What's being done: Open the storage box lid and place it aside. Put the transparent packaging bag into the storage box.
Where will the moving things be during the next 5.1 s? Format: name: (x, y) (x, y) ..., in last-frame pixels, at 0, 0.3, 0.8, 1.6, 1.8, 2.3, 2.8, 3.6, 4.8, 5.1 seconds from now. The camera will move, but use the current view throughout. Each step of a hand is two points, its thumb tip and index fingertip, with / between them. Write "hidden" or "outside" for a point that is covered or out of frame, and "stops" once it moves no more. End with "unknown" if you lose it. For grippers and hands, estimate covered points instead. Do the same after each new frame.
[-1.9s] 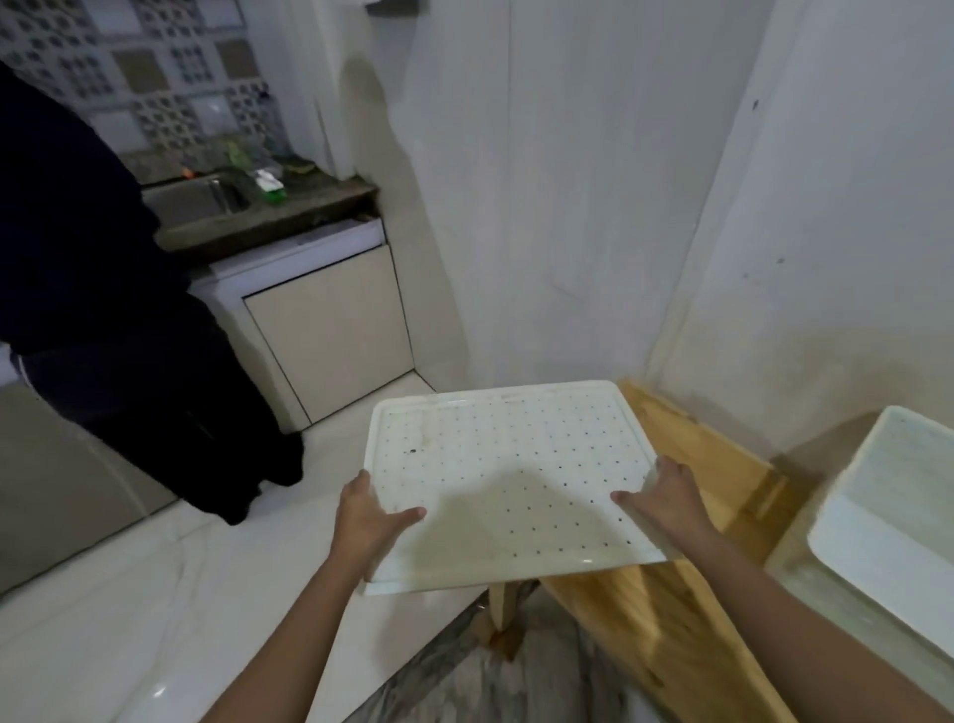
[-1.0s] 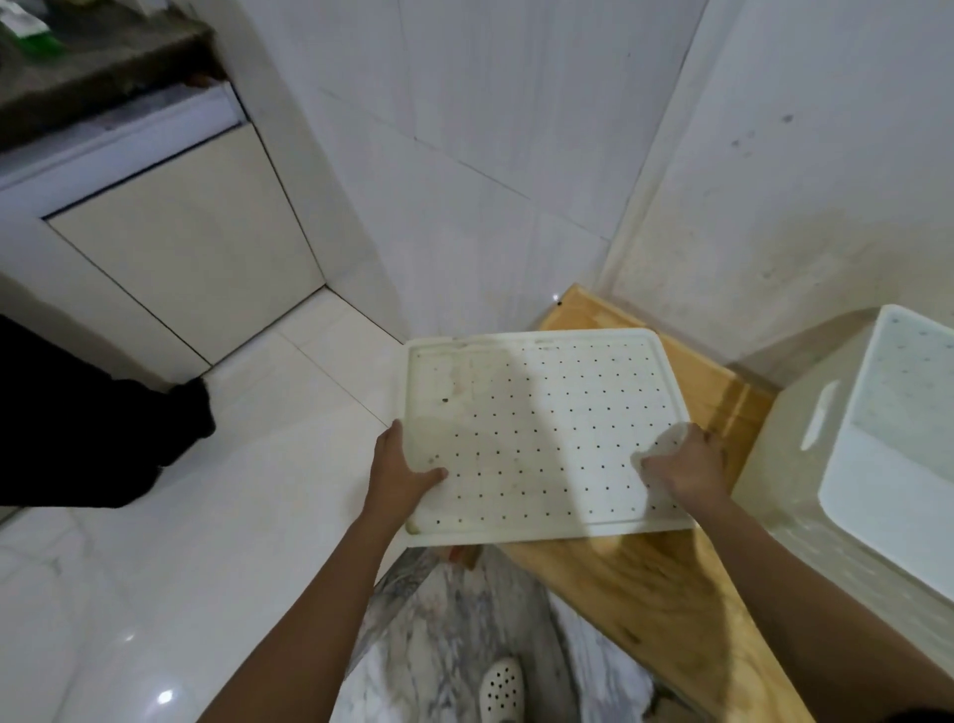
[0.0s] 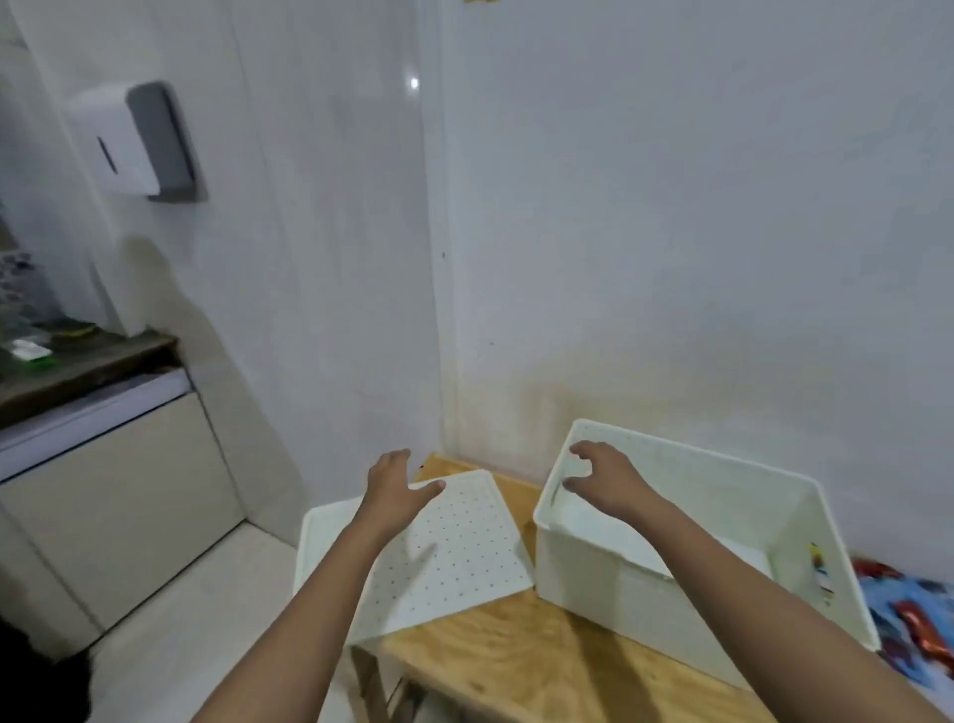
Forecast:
clear bag of dark snacks: hidden outside outside outside outside outside outside outside (747, 530) (753, 530)
clear bag of orange stick snacks: hidden outside outside outside outside outside outside outside (768, 479) (763, 488)
left hand: (443, 479)/(408, 447) (736, 540)/(678, 479) outside outside outside outside outside outside (748, 494)/(753, 500) (761, 488)/(758, 502)
right hand: (565, 479)/(571, 445) outside outside outside outside outside outside outside (790, 460)/(787, 459) (803, 478)/(794, 478)

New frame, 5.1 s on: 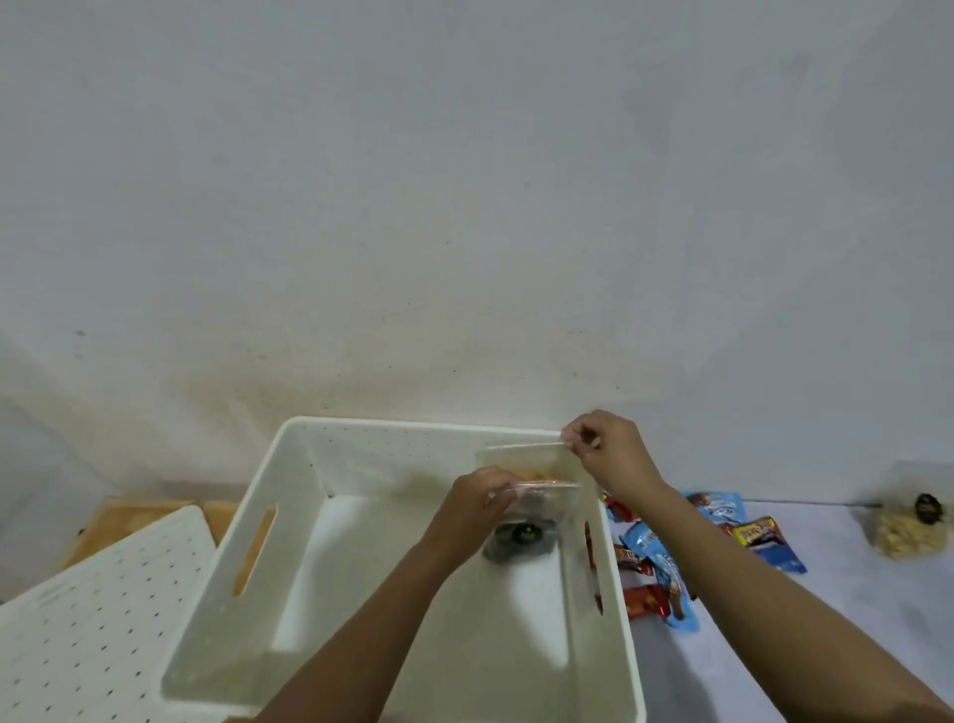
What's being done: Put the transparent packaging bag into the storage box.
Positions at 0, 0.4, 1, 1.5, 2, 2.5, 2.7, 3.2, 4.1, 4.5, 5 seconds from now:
clear bag of yellow snacks: (912, 522) (912, 522) (912, 522) (912, 522) (912, 522) (907, 514) (910, 516) (920, 519) (773, 494) (514, 603) (531, 599)
clear bag of pink and cream snacks: outside outside outside outside outside outside outside outside outside (568, 555) (550, 564)
left hand: (522, 483)/(525, 490) (509, 467)/(511, 465) (614, 450)/(612, 422) (943, 516)/(917, 468) (941, 518)/(941, 460) (911, 472)/(904, 452) (916, 468)/(907, 461) (923, 471)/(925, 473) (788, 398)/(798, 402) (495, 531)/(503, 541) (509, 557)/(515, 566)
right hand: (574, 441)/(565, 443) (575, 437)/(570, 438) (713, 483)/(700, 464) outside outside outside outside outside outside (605, 481)/(601, 493) (582, 519)/(571, 520)

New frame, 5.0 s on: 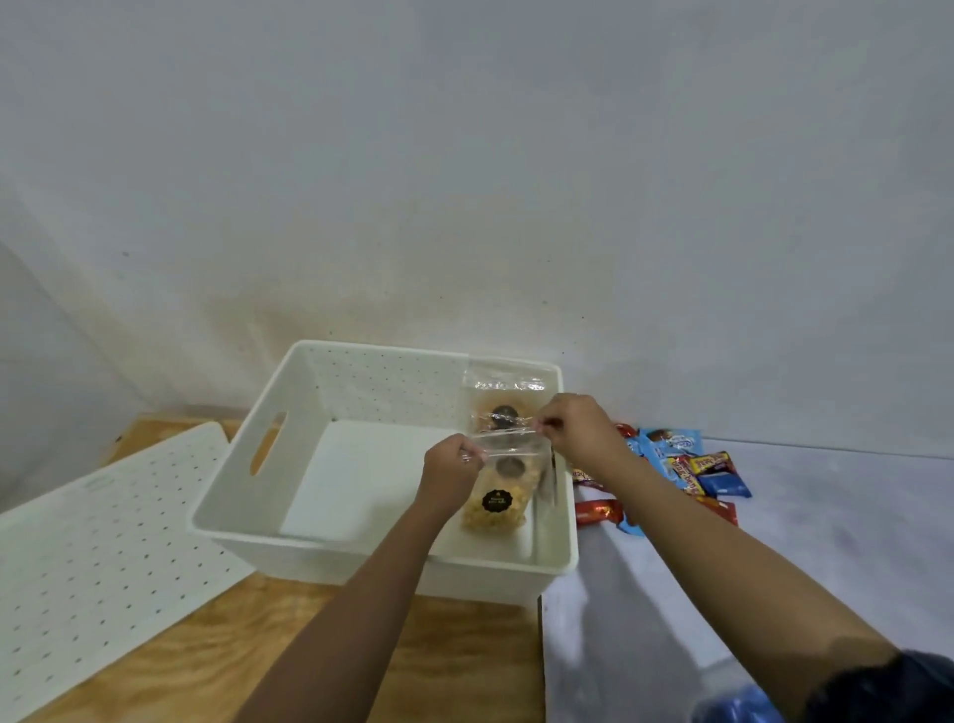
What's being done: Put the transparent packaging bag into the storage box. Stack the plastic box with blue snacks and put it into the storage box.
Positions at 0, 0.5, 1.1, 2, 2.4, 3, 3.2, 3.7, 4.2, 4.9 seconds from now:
plastic box of dark blue snacks: (738, 704) (738, 704) (738, 704) (763, 707) (813, 695) (864, 704) (871, 702) outside outside (887, 703)
plastic box of light blue snacks: outside outside outside outside outside outside outside (896, 687) (916, 699) (919, 623)
left hand: (480, 455)/(483, 459) (487, 441)/(487, 443) (611, 476)/(612, 446) outside/(747, 677) outside/(811, 694) outside outside outside/(915, 711) outside/(912, 705) outside/(949, 646)
right hand: (545, 427)/(536, 429) (543, 424)/(532, 428) (750, 484)/(720, 468) outside outside outside outside outside outside outside

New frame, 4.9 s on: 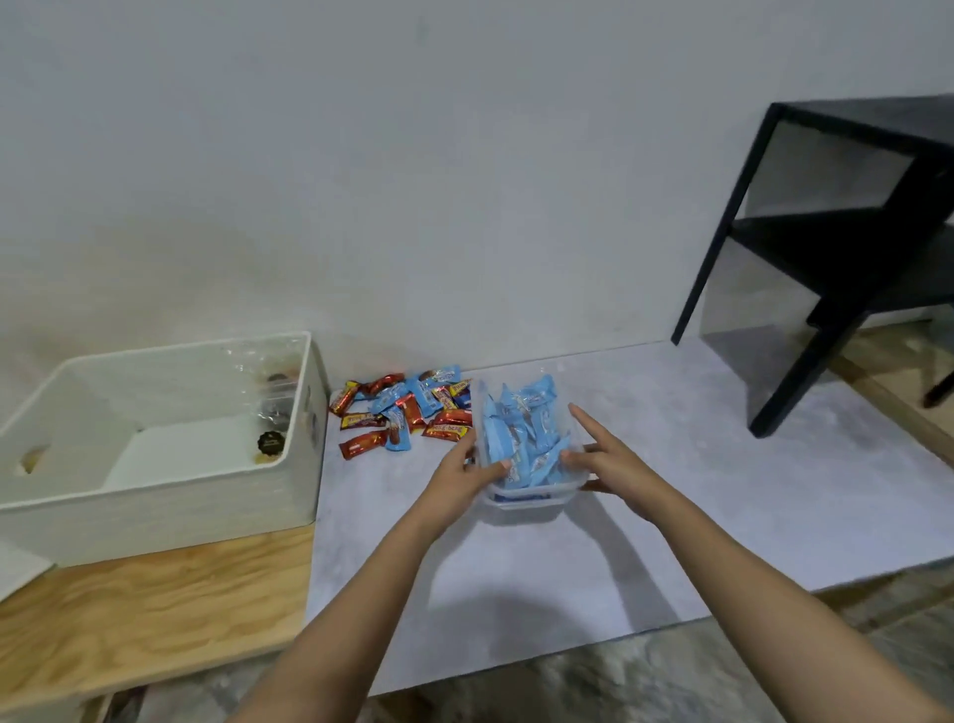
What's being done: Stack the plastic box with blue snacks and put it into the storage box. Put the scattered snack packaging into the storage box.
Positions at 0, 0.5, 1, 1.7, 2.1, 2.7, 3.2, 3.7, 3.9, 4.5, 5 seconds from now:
plastic box of dark blue snacks: (529, 496) (295, 373) (141, 448) (195, 485) (190, 486) (154, 495) (143, 481) stops
plastic box of light blue snacks: (525, 432) (256, 312) (102, 390) (169, 428) (166, 431) (130, 438) stops
left hand: (510, 463)/(502, 429) (244, 343)/(218, 301) (71, 416)/(61, 372) (130, 454)/(133, 401) (54, 387)/(39, 360) (45, 390)/(61, 375) (60, 382)/(47, 364) (361, 343)/(359, 315) (415, 426)/(407, 397) (407, 451)/(378, 420) (417, 411)/(383, 378)
right hand: (561, 455)/(565, 405) (296, 330)/(308, 280) (118, 414)/(151, 359) (165, 443)/(205, 395) (159, 442)/(195, 394) (108, 450)/(154, 397) (143, 420)/(168, 377) (429, 395)/(444, 366) (450, 439)/(492, 412) (425, 451)/(456, 411) (420, 408)/(450, 374)

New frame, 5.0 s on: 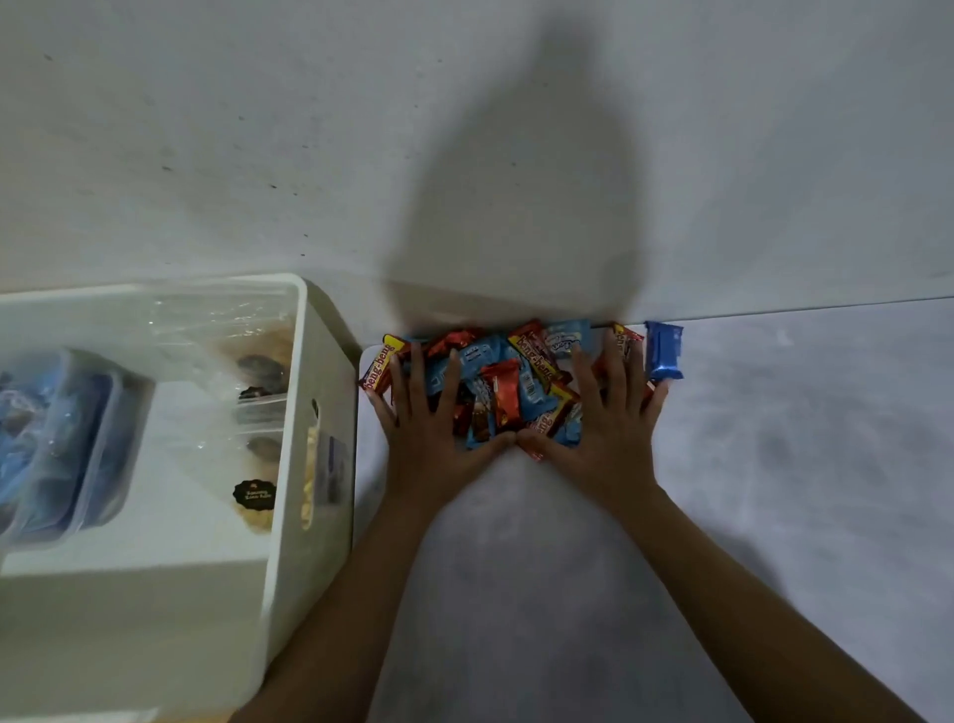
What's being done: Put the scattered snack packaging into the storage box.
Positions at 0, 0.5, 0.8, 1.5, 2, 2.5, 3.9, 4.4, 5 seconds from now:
handful of red and blue snack packets: (447, 373) (453, 369) (455, 367) (465, 360) (471, 359) (475, 360) (447, 370) (449, 372) (456, 370)
handful of red and blue snack packets: (549, 365) (542, 362) (540, 359) (537, 354) (536, 356) (533, 358) (515, 383) (560, 367) (603, 346)
left hand: (512, 427)/(449, 347) (504, 403)/(447, 337) (500, 398)/(446, 335) (490, 379)/(452, 318) (491, 374)/(459, 317) (486, 370)/(460, 322) (458, 384)/(432, 346) (462, 387)/(436, 349) (470, 393)/(446, 355)
right hand: (520, 424)/(574, 346) (521, 391)/(560, 329) (515, 374)/(546, 341) (519, 368)/(540, 354) (519, 359)/(538, 367) (524, 351)/(531, 348) (491, 402)/(499, 343) (538, 383)/(549, 328) (586, 367)/(605, 301)

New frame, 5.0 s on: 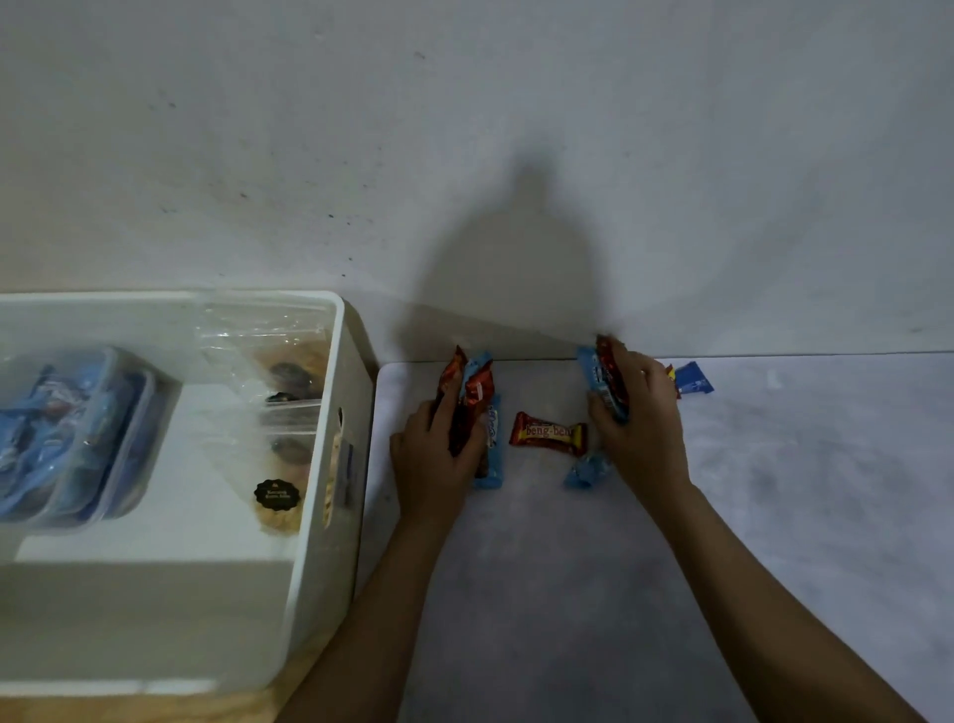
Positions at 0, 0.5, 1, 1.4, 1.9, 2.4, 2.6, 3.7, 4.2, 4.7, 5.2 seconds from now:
handful of red and blue snack packets: (467, 391) (475, 374) (267, 296) (93, 344) (192, 441) stops
handful of red and blue snack packets: (605, 377) (618, 369) (435, 301) (187, 351) (181, 522) stops
few red, yellow and light blue snack packets: (514, 443) (514, 443) (514, 443) (514, 443) (514, 443) (514, 443) (514, 443) (532, 433) (549, 407) (554, 413) (554, 403)
few dark blue, light blue and red snack packets: hidden (613, 465) (613, 465) (613, 465) (613, 465) (613, 465) (613, 465) (659, 424) (666, 397) (654, 407) (649, 409)
left hand: (483, 410)/(461, 374) (476, 442)/(445, 367) (41, 451)/outside outside outside (233, 435)/(254, 330) (478, 525)/(498, 461) (557, 453)/(558, 401) (576, 426)/(576, 389) (581, 421)/(559, 392) (581, 404)/(547, 387)
right hand: (590, 394)/(610, 334) (605, 414)/(631, 339) (307, 398)/(234, 268) outside (9, 449)/(15, 370) (445, 491)/(455, 431) (560, 582)/(600, 532) (623, 441)/(638, 400) (626, 408)/(653, 370) (617, 416)/(640, 382) (629, 404)/(639, 391)

